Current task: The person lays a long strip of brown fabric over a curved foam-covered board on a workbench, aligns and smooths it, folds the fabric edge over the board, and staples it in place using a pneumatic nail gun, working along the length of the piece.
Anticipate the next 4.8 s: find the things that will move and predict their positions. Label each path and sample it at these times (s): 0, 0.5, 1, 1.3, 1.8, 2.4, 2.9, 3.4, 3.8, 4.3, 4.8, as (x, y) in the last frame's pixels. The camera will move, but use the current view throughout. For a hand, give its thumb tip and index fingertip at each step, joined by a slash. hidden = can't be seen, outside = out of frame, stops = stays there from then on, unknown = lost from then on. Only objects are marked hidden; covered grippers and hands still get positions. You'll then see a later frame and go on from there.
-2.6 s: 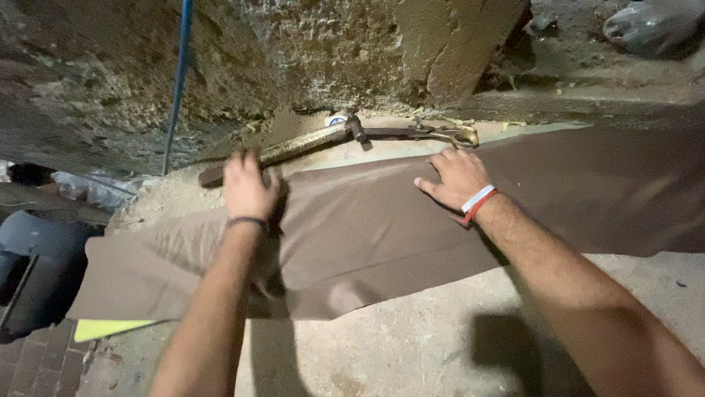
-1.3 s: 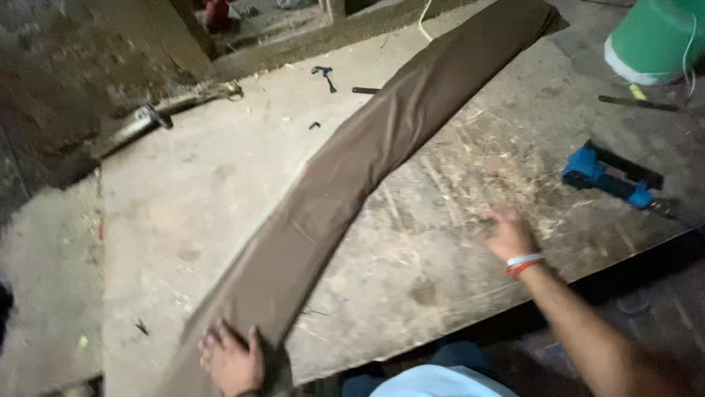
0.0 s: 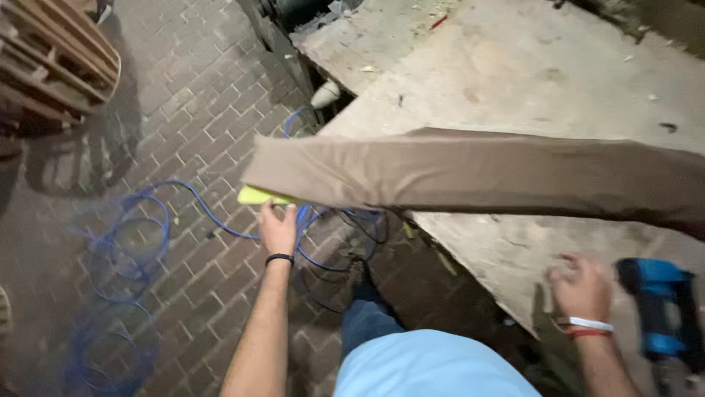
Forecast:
long brown fabric strip: (540, 176) (472, 160) (453, 128) (462, 115) (484, 158) (438, 138) (461, 166) (458, 173) (463, 177) (438, 170) (496, 189)
curved foam-covered board: (540, 180) (471, 169) (471, 169) (471, 169) (471, 169) (471, 169) hidden hidden hidden hidden hidden
left hand: (291, 205)/(271, 198) (248, 150)/(246, 150) (205, 61)/(199, 69) (164, 28)/(164, 44) (241, 132)/(239, 138) (227, 126)/(231, 127) (242, 163)/(245, 168) (252, 142)/(257, 154) (259, 132)/(258, 142) (226, 183)/(225, 191) (267, 158)/(255, 145)
right hand: (553, 271)/(564, 257) (404, 217)/(404, 213) (416, 198)/(410, 206) (449, 192)/(450, 193) (475, 200)/(477, 194) (474, 187)/(478, 178) (460, 217)/(463, 207) (436, 223)/(438, 217) (430, 234)/(430, 229) (417, 231)/(415, 225) (510, 272)/(521, 265)

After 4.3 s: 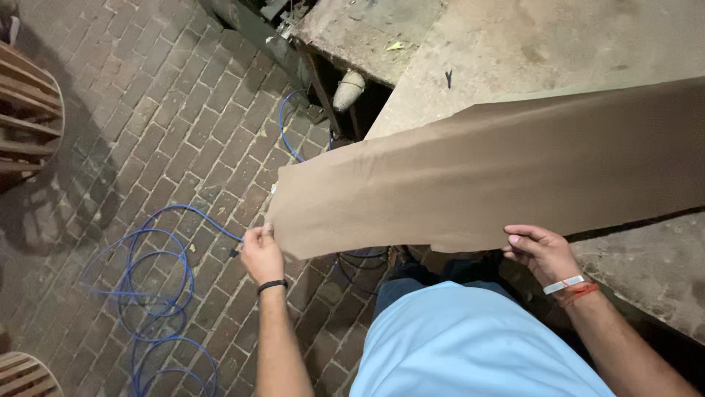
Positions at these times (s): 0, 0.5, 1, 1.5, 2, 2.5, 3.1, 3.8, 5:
long brown fabric strip: (529, 165) (571, 171) (684, 141) (648, 133) (546, 120) (684, 128) outside (611, 203) outside
curved foam-covered board: hidden hidden hidden hidden hidden hidden outside (667, 217) hidden
left hand: (270, 228)/(270, 235) (316, 193)/(298, 181) (644, 205)/(650, 159) (616, 185)/(612, 154) (526, 116)/(512, 87) outside outside outside outside
right hand: (512, 237)/(505, 229) (618, 256)/(625, 243) outside outside outside outside outside outside outside

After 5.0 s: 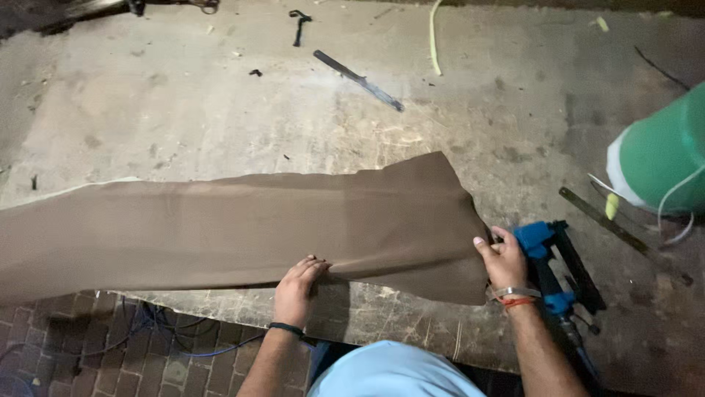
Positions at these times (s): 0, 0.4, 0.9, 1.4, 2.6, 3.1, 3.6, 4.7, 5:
long brown fabric strip: (187, 237) (204, 232) (169, 243) (154, 245) (131, 235) (156, 230) (90, 183) (221, 200) (252, 202)
curved foam-covered board: hidden hidden hidden hidden hidden hidden hidden (190, 251) (224, 253)
left hand: (313, 285)/(325, 262) (342, 296)/(355, 277) (276, 285)/(264, 281) (243, 312)/(241, 306) (183, 250)/(185, 267) (88, 255)/(129, 231) (52, 245)/(102, 217) (274, 288)/(279, 289) (413, 297)/(417, 271)
right hand: (476, 241)/(494, 228) (488, 254)/(489, 245) (482, 263)/(494, 248) (427, 253)/(426, 240) (459, 222)/(471, 240) (473, 189)/(483, 198) (475, 179)/(485, 170) (496, 259)/(500, 254) (532, 254)/(541, 245)

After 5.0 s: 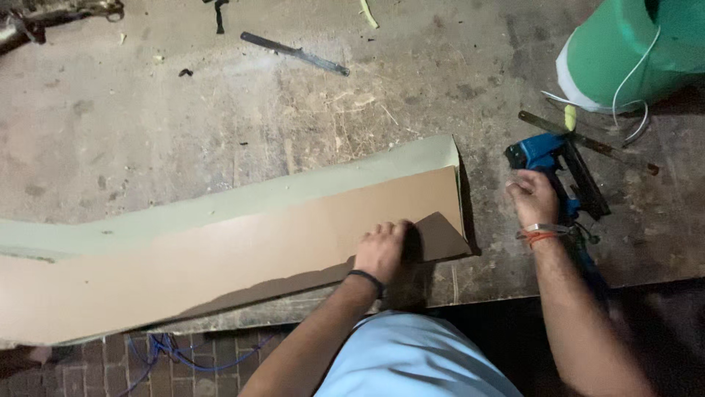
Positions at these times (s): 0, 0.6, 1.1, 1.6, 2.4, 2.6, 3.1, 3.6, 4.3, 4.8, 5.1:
long brown fabric strip: (220, 207) (219, 207) (173, 220) (170, 224) (203, 210) (205, 210) (175, 223) (192, 218) (201, 213) (208, 214) (207, 215)
curved foam-covered board: (204, 265) (206, 268) (183, 282) (184, 283) (206, 266) (208, 266) (185, 278) (193, 273) (198, 266) (205, 266) (205, 266)
blue pneumatic staple gun: (556, 174) (556, 174) (556, 174) (556, 174) (556, 174) (556, 174) (556, 174) (556, 174) (556, 174) (543, 164) (481, 185)
left hand: (403, 256)/(401, 231) (435, 267)/(443, 242) (451, 244)/(462, 227) (459, 252)/(469, 231) (458, 254)/(462, 226) (462, 253)/(460, 228) (461, 229)/(451, 191) (450, 218)/(432, 178) (440, 214)/(435, 183) (435, 215)/(436, 194) (433, 219)/(436, 199)
right hand: (505, 184)/(512, 173) (460, 229)/(454, 230) (456, 192)/(460, 200) (467, 194)/(468, 197) (457, 146)/(457, 154) (460, 144)/(461, 156) (457, 156)/(460, 159) (458, 132)/(465, 147) (448, 214)/(446, 199) (545, 190)/(567, 160) (491, 207)/(499, 198)

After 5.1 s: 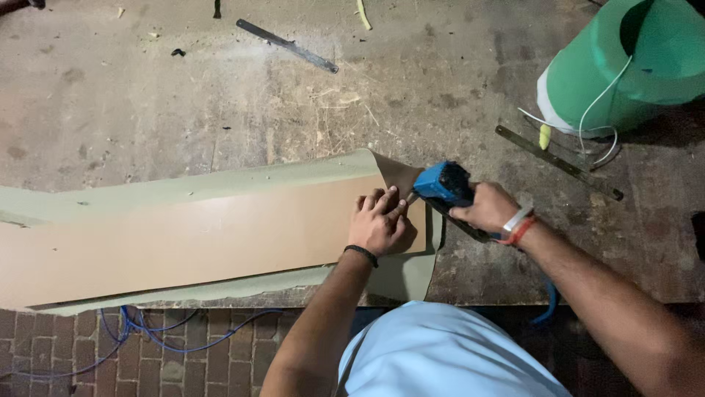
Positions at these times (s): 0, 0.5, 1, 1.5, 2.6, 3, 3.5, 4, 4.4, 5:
long brown fabric strip: (176, 192) (176, 192) (179, 197) (191, 198) (186, 194) (182, 196) (182, 196) (182, 196) (182, 196) (190, 187)
blue pneumatic staple gun: (452, 193) (496, 185) (519, 202) (519, 202) (519, 202) (513, 195) (466, 240) (476, 222) (513, 198) (521, 207)
left hand: (400, 219)/(405, 201) (399, 219)/(403, 201) (393, 258)/(402, 227) (405, 252)/(403, 219) (429, 244)/(388, 188) (427, 252)/(391, 188) (424, 257)/(394, 189) (423, 255)/(393, 190) (420, 223)/(388, 187) (431, 182)/(381, 158)
right hand: (456, 214)/(466, 206) (497, 207)/(508, 178) (430, 242)/(428, 232) (440, 248)/(451, 261) (424, 274)/(417, 263) (499, 231)/(520, 200) (479, 261)/(487, 251) (485, 245)/(496, 236) (489, 207)/(492, 183) (439, 182)/(446, 193)

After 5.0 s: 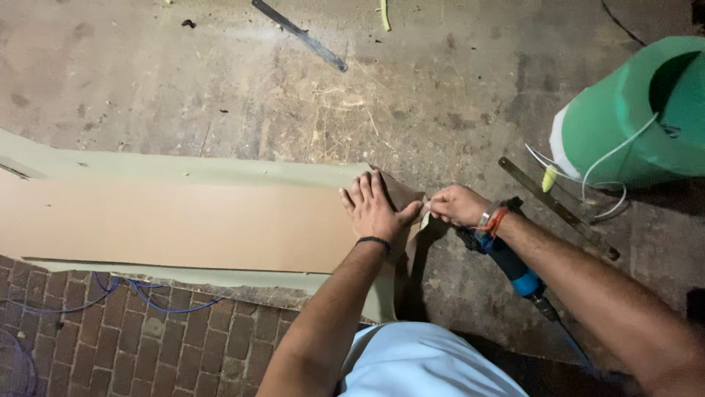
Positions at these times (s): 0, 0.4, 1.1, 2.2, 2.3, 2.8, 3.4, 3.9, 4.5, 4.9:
long brown fabric strip: (171, 170) (168, 169) (165, 186) (162, 192) (163, 191) (162, 196) (158, 195) stops
blue pneumatic staple gun: (507, 251) (507, 251) (496, 227) (487, 239) (485, 244) (495, 254) (484, 235) (448, 247) (440, 282) (453, 283)
left hand: (418, 205)/(372, 171) (418, 208)/(386, 182) (411, 219)/(392, 212) (426, 272)/(407, 265) (420, 265)/(408, 263) (420, 258)/(405, 263) (409, 259)/(382, 236) (406, 258)/(380, 232) (401, 255)/(379, 231) (390, 255)/(374, 233)
right hand: (429, 205)/(434, 217) (403, 199)/(412, 206) (492, 248)/(508, 228) (477, 255)/(496, 217) (470, 260)/(486, 227) (453, 241)/(404, 239) (483, 259)/(506, 225) (456, 266)/(460, 248) (452, 296)/(460, 283) (459, 302)/(471, 288)

